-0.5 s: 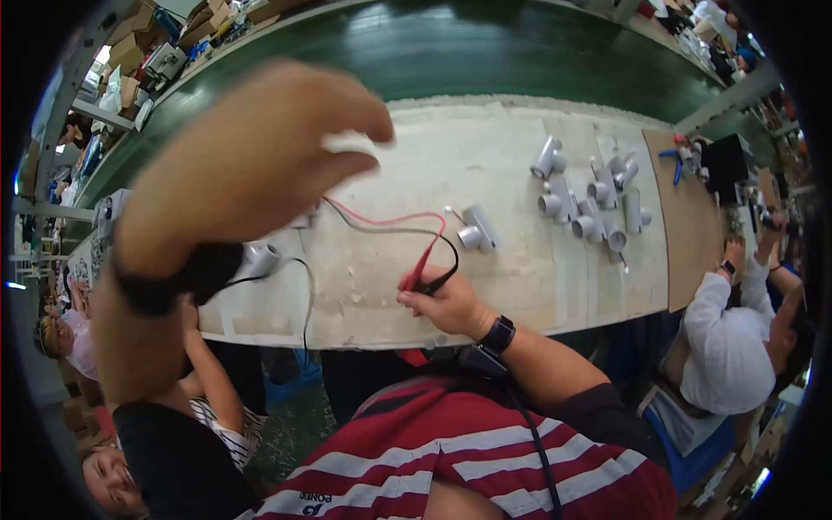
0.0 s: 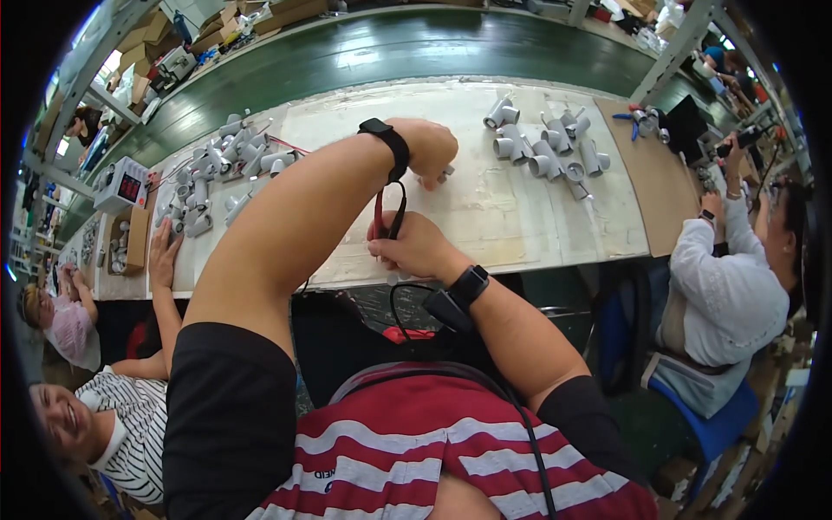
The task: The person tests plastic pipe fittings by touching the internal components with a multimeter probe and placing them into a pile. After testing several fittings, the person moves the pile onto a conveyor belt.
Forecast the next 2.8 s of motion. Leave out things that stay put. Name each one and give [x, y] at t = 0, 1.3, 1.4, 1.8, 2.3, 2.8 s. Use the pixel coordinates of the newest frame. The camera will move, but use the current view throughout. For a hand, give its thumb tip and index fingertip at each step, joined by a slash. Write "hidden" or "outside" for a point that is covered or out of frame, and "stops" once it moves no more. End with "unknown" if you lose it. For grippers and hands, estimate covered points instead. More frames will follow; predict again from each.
gray plastic T-shaped fitting: [438, 174] [318, 243] [320, 243] [318, 244] [332, 259] [336, 254]
left hand: [427, 178]/[439, 160] [344, 244]/[330, 227] [345, 245]/[331, 226] [344, 245]/[330, 228] [356, 267]/[338, 241] [358, 267]/[343, 239]
right hand: [371, 247]/[374, 244] [361, 223]/[362, 222] [360, 224]/[361, 223] stops

